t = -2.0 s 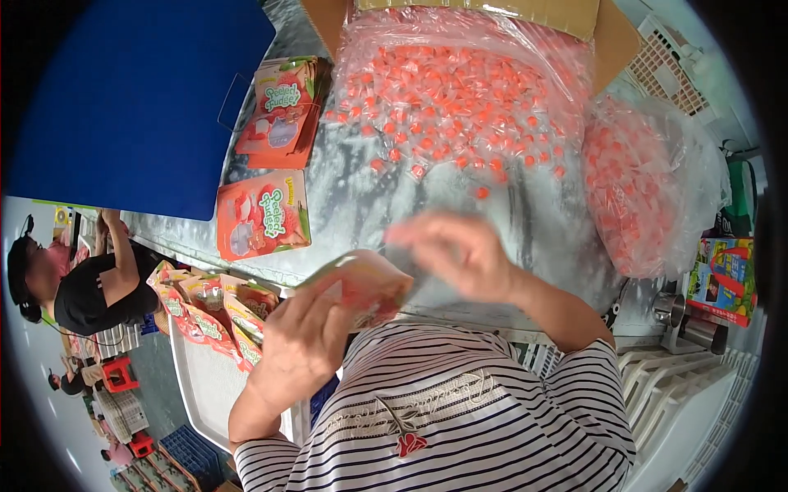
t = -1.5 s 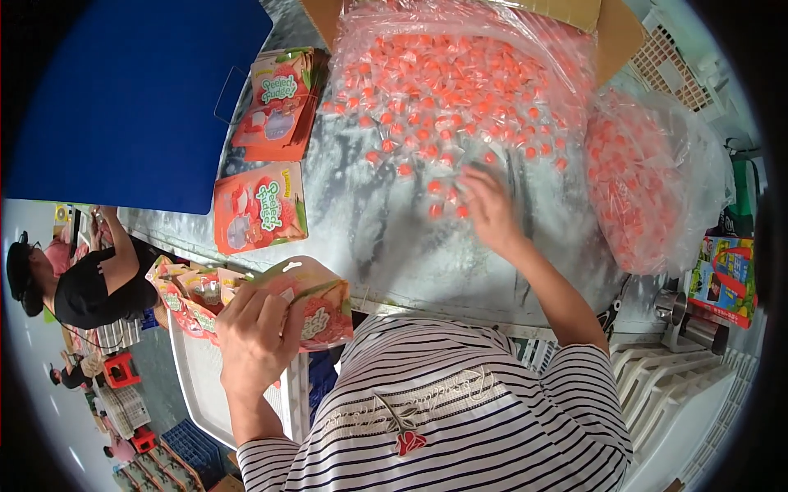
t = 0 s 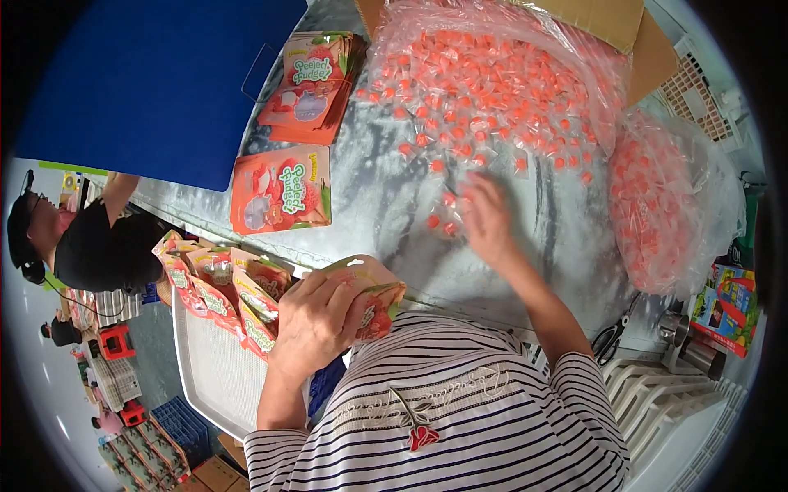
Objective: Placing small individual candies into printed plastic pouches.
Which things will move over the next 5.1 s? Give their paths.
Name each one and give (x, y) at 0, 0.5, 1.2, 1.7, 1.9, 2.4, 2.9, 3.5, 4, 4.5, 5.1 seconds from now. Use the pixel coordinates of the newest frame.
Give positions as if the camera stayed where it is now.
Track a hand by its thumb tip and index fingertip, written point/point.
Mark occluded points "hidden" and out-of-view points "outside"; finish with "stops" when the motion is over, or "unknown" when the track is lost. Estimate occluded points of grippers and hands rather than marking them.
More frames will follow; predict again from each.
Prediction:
red printed candy pouch: (359, 299) (364, 296) (425, 271) (424, 269) (435, 276) (419, 266) (416, 294) (424, 299) (408, 288) (395, 283) (383, 275)
handful of wrapped red candies: (448, 214) (458, 211) (497, 202) (432, 234) hidden hidden hidden hidden hidden hidden hidden
left hand: (360, 300)/(354, 294) (365, 296)/(356, 295) (421, 284)/(417, 268) (427, 277)/(422, 264) (435, 287)/(433, 273) (425, 299)/(417, 276) (401, 297)/(412, 269) (436, 306)/(455, 263) (405, 276)/(424, 253) (357, 258)/(388, 252) (328, 240)/(349, 246)
right hand: (462, 206)/(462, 188) (430, 216)/(438, 187) (493, 172)/(484, 160) (436, 234)/(421, 211) (436, 233)/(426, 212) (450, 295)/(445, 280) (466, 296)/(465, 295) (478, 337)/(470, 305) (450, 296)/(446, 283) (410, 252)/(403, 228) (407, 214)/(421, 222)

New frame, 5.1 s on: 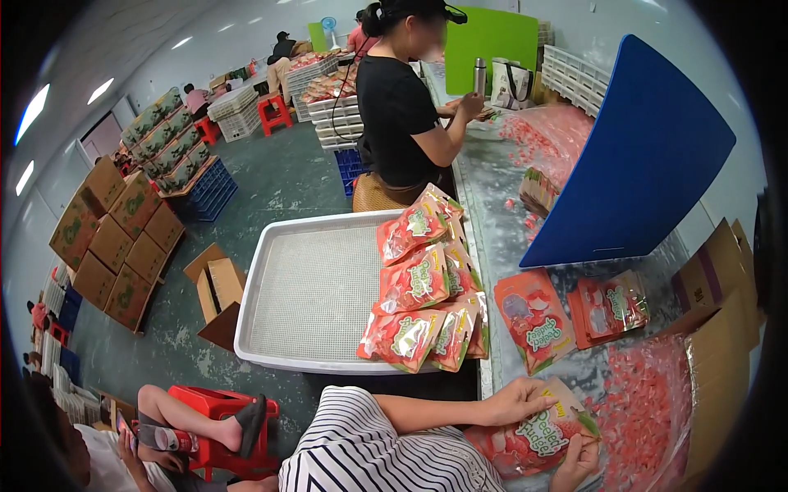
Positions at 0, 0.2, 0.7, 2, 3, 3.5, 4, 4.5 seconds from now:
red printed candy pouch: (532, 437) (530, 437) (521, 439) (519, 432) (512, 451) (549, 387) (460, 266) (416, 234)
left hand: (556, 398)/(548, 409) (555, 400)/(549, 409) (547, 421)/(555, 419) (516, 415)/(515, 406) (510, 445)/(518, 437) (528, 429)/(559, 370) (443, 284)/(451, 244) (424, 273)/(408, 245)
right hand: (578, 433)/(570, 442) (571, 438)/(560, 446) (556, 433)/(554, 429) (554, 444)/(560, 445) (530, 451)/(535, 446) (570, 406)/(570, 404) (512, 390)/(513, 376) (533, 435)/(531, 430)

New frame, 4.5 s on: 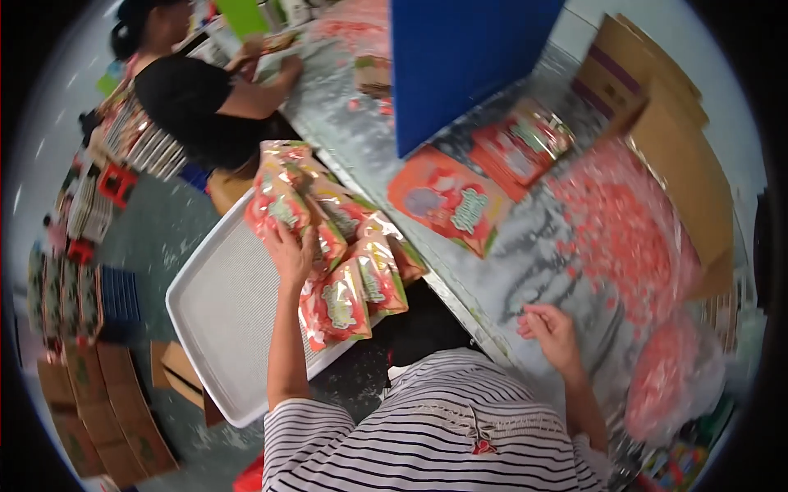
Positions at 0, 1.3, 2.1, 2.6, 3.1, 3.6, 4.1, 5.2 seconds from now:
red printed candy pouch: (451, 200) (470, 215) (505, 220) (518, 267) (533, 324) (551, 339) (556, 335) (537, 333)
red printed candy pouch: hidden hidden hidden hidden (513, 280) (541, 290) (565, 293) (565, 293)
left hand: (315, 231)/(282, 216) (492, 279)/(493, 269) (496, 300)/(494, 271) (513, 326)/(510, 318) (510, 360)/(552, 331) (504, 355)/(533, 340) (509, 366)/(517, 357) (505, 368)/(524, 354)
right hand: (529, 314)/(524, 310) (533, 299)/(517, 304) (533, 250)/(530, 258) (553, 275)/(549, 279) (522, 337)/(535, 331) (532, 351)/(529, 357) (541, 350)/(547, 345) (546, 338)/(546, 333)

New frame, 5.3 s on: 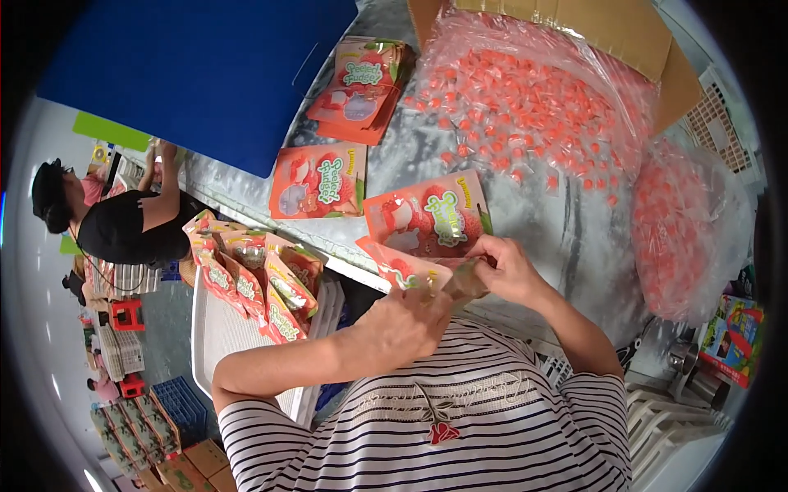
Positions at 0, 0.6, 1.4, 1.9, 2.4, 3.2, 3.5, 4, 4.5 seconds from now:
red printed candy pouch: (421, 276) (424, 294) (420, 295) (424, 299) (427, 302) (427, 304) (429, 302) (426, 299) (433, 270)
handful of wrapped red candies: hidden hidden (495, 169) (507, 206) (507, 218) (518, 233) (527, 236) (525, 237) (554, 230)
left hand: (419, 323)/(433, 301) (418, 317)/(427, 301) (417, 313)/(419, 305) (423, 310)/(424, 302) (427, 310)/(428, 302) (429, 312)/(434, 302) (426, 309)/(431, 299) (429, 308)/(433, 297) (445, 288)/(456, 267)
right hand: (471, 264)/(467, 258) (427, 253)/(437, 220) (482, 196)/(485, 169) (537, 211)/(531, 191) (519, 186)/(509, 170) (497, 198)/(505, 188) (560, 196)/(556, 195) (504, 264)/(505, 220) (544, 217)/(543, 216)

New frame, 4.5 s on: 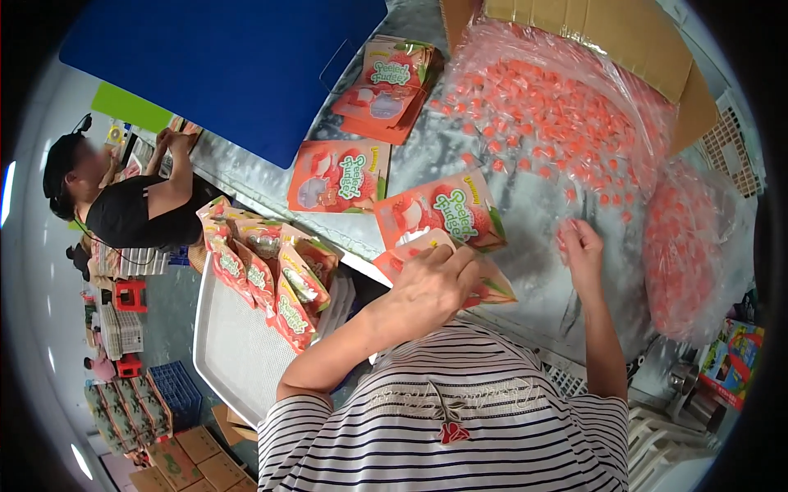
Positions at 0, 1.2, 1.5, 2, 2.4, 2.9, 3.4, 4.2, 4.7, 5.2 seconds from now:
red printed candy pouch: (449, 271) (444, 270) (438, 265) (441, 278) (421, 267) (435, 275) (434, 275) (441, 278) stops
handful of wrapped red candies: hidden hidden hidden hidden hidden hidden (480, 142) (534, 243) (536, 246) (529, 241)
left hand: (460, 289)/(472, 269) (484, 278)/(483, 258) (479, 280)/(479, 259) (493, 295)/(487, 277) (463, 305)/(465, 286) (441, 290)/(437, 285) (433, 294)/(430, 287) (443, 301)/(445, 290) stops
right hand: (559, 226)/(558, 225) (504, 249)/(498, 230) (498, 248)/(493, 233) (504, 247)/(503, 242) (479, 285)/(473, 260) (477, 191)/(481, 162) (469, 165)/(466, 141) (527, 258)/(527, 231) (560, 234)/(557, 216) (506, 272)/(507, 227)

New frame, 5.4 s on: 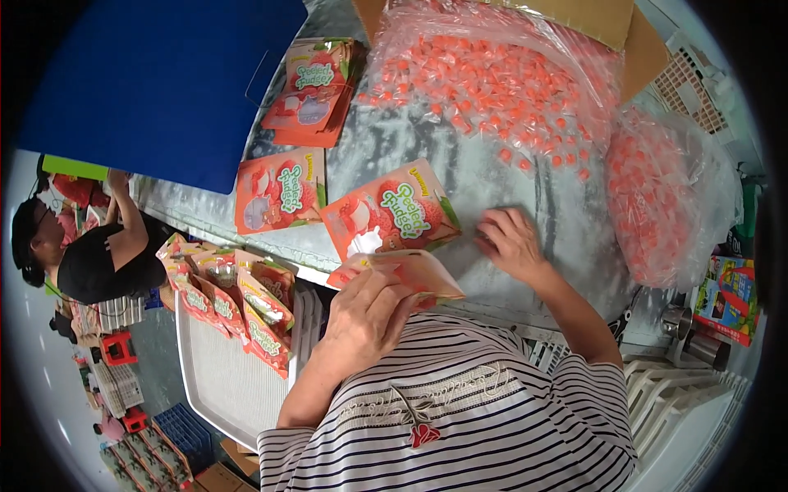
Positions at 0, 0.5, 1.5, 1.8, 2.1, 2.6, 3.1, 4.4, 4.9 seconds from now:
red printed candy pouch: (401, 278) (402, 266) (385, 268) (388, 269) (391, 276) (400, 276) stops
handful of wrapped red candies: (492, 235) (453, 231) (423, 253) hidden hidden hidden hidden hidden hidden
handful of wrapped red candies: hidden hidden hidden hidden hidden (498, 134) (492, 174) (489, 191) (503, 205)
left hand: (408, 299)/(407, 291) (423, 280)/(422, 270) (422, 287)/(418, 277) (418, 293)/(417, 281) (420, 308)/(424, 290) (393, 291)/(394, 284) stops
right hand: (480, 245)/(478, 227) (447, 200)/(441, 207) (439, 242)/(425, 232) (448, 243)/(424, 222) (412, 295)/(404, 271) (486, 145)/(483, 126) (486, 200)/(479, 173) (494, 217)/(507, 175) (478, 226)/(483, 194)

